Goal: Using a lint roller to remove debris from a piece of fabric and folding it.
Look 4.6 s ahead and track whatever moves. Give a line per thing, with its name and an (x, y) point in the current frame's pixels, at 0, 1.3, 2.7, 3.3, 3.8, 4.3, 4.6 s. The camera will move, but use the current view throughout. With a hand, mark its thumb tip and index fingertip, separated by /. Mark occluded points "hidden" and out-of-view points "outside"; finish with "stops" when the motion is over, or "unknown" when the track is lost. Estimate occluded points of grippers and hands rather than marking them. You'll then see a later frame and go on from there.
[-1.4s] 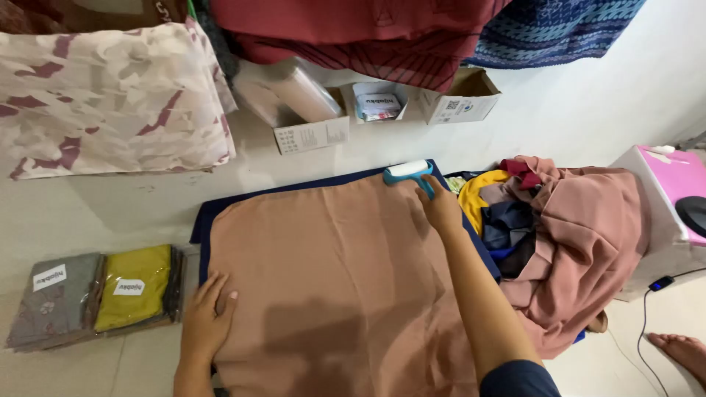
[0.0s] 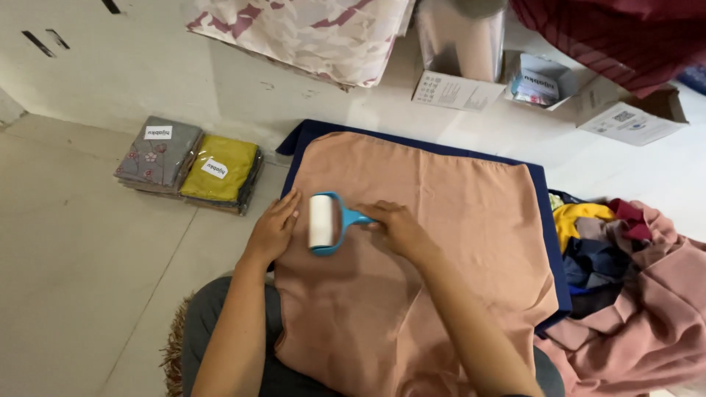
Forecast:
blue and white lint roller: (332, 222) (325, 247) (656, 103) (643, 102) stops
peach fabric: (414, 259) (414, 259) (414, 259) (414, 259) (423, 245) (420, 265) (413, 262)
left hand: (296, 211)/(301, 192) (292, 221)/(297, 204) (301, 200)/(299, 176) (291, 181)/(290, 183) (285, 240)/(278, 241) (301, 255)/(280, 247) (285, 254)/(278, 251)
right hand: (361, 220)/(350, 206) (356, 252)/(355, 249) (667, 136)/(691, 111) (643, 181)/(656, 171) (529, 281)/(529, 280) (512, 296)/(515, 302) (518, 297)/(520, 299)

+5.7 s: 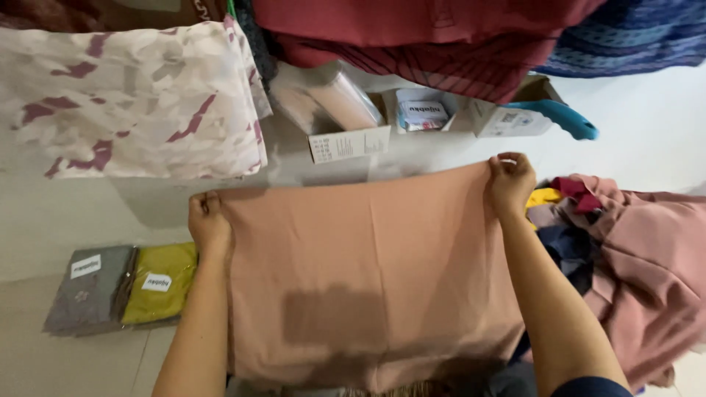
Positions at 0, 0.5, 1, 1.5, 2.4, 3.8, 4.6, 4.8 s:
blue and white lint roller: (555, 115) (555, 115) (555, 115) (555, 115) (528, 183) (299, 292) (376, 343) (354, 295)
left hand: (207, 194)/(211, 200) (247, 202)/(242, 207) (228, 227)/(214, 222) (261, 309)/(249, 281) (208, 316)/(212, 306) (266, 310)/(258, 290) stops
right hand: (495, 157)/(503, 155) (470, 175)/(475, 175) (508, 190)/(511, 188) (504, 288)/(501, 268) (533, 245)/(555, 214) (315, 313)/(314, 293) (408, 377)/(403, 345) (374, 330)/(375, 301)

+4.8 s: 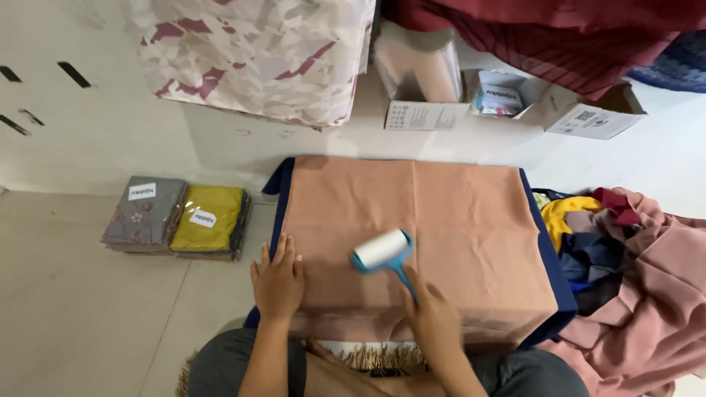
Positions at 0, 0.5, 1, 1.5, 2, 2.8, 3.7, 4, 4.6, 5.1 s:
blue and white lint roller: (386, 257) (341, 179) (421, 303) (377, 169) (440, 311) (421, 187) (462, 183) (461, 201) (499, 265) (489, 185)
right hand: (400, 291)/(405, 265) (342, 202)/(354, 186) (434, 347)/(442, 318) (377, 191)/(385, 182) (451, 357)/(463, 331) (425, 213)/(426, 205) (465, 207)/(468, 205) (465, 227)/(472, 215) (504, 304)/(518, 283) (496, 211)/(498, 196)

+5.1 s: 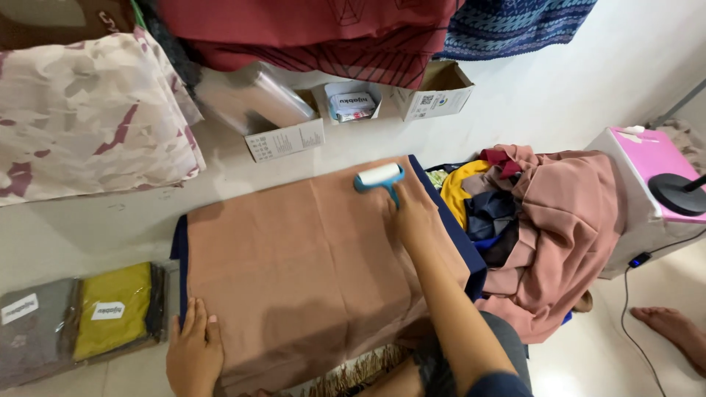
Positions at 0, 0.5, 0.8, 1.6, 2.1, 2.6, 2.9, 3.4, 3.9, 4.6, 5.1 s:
blue and white lint roller: (382, 180) (458, 288) (423, 207) (456, 247) (475, 131) (442, 94) (462, 97) stops
peach fabric: (325, 276) (325, 276) (325, 276) (325, 276) (325, 276) (325, 276) (325, 276) (325, 276) (333, 293) (339, 306) (334, 267)
left hand: (210, 321)/(198, 300) (209, 319)/(198, 303) (209, 320)/(197, 301) (209, 320)/(197, 301) (211, 317)/(197, 300) (214, 316)/(203, 301) (196, 323)/(191, 308) (192, 384)/(192, 384) (225, 394)/(209, 391) (161, 333)/(161, 328) (164, 218)/(167, 221)
right hand: (393, 202)/(391, 187) (473, 329)/(480, 302) (430, 234)/(437, 215) (471, 284)/(476, 261) (497, 174)/(505, 149) (451, 96)/(456, 84) (500, 160)/(495, 175) (469, 282)/(468, 276) (455, 297)/(456, 281) (480, 232)/(483, 233) (435, 144)/(446, 139)

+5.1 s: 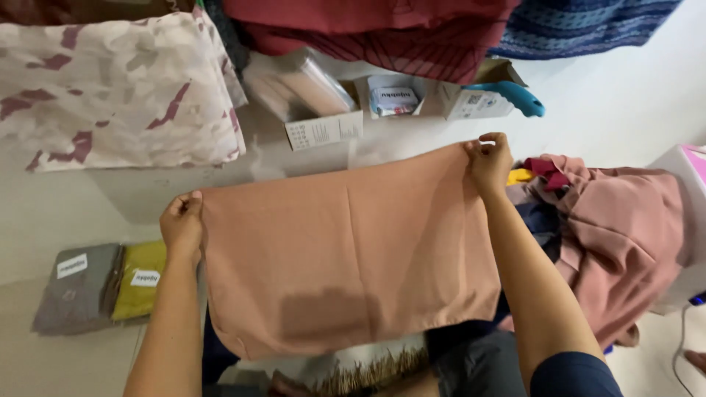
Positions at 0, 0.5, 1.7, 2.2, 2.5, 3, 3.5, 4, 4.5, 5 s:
blue and white lint roller: (511, 94) (511, 94) (511, 94) (519, 69) (406, 216) (300, 288) (311, 280) (487, 276) (302, 247) (364, 289)
left hand: (197, 194)/(199, 197) (223, 194)/(218, 200) (237, 308)/(226, 280) (223, 313)/(222, 313) (226, 320)/(224, 334) (218, 324)/(212, 330) (224, 323)/(215, 328) (219, 330)/(214, 336) (255, 263)/(246, 242) (256, 266)/(250, 245)
right hand: (469, 144)/(482, 140) (445, 154)/(458, 149) (543, 110)/(541, 116) (533, 96)/(541, 81) (465, 229)/(456, 213) (345, 280)/(329, 267) (356, 276)/(341, 263) (546, 278)/(516, 257) (335, 254)/(328, 234) (388, 319)/(387, 295)

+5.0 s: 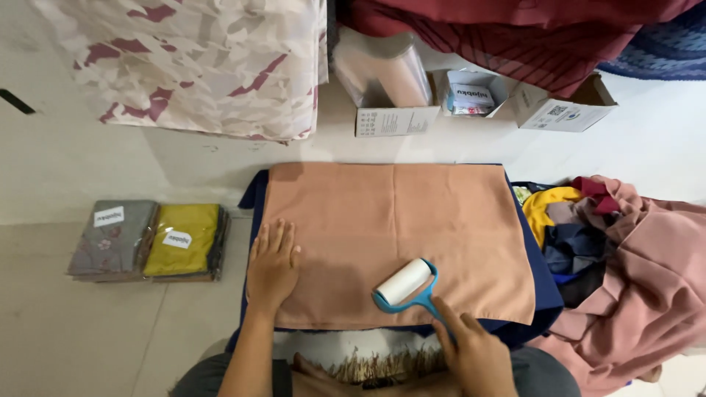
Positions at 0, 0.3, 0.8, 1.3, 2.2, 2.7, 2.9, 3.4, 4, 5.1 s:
blue and white lint roller: (410, 290) (367, 221) (374, 233) (418, 246) (469, 315) (450, 174) (461, 203) (509, 287) (490, 182) (591, 95)
left hand: (297, 249)/(292, 226) (297, 251)/(291, 226) (297, 251)/(291, 227) (297, 252)/(289, 227) (296, 254)/(288, 230) (293, 252)/(285, 230) (290, 252)/(283, 228) (289, 252)/(281, 229) (287, 252)/(278, 231) (283, 249)/(276, 226)
right hand: (429, 323)/(430, 299) (376, 246)/(376, 229) (380, 266)/(385, 246) (424, 279)/(430, 264) (474, 358)/(486, 334) (453, 195)/(460, 186) (464, 232)/(471, 222) (511, 327)/(527, 305) (495, 203)/(503, 196) (608, 110)/(613, 98)

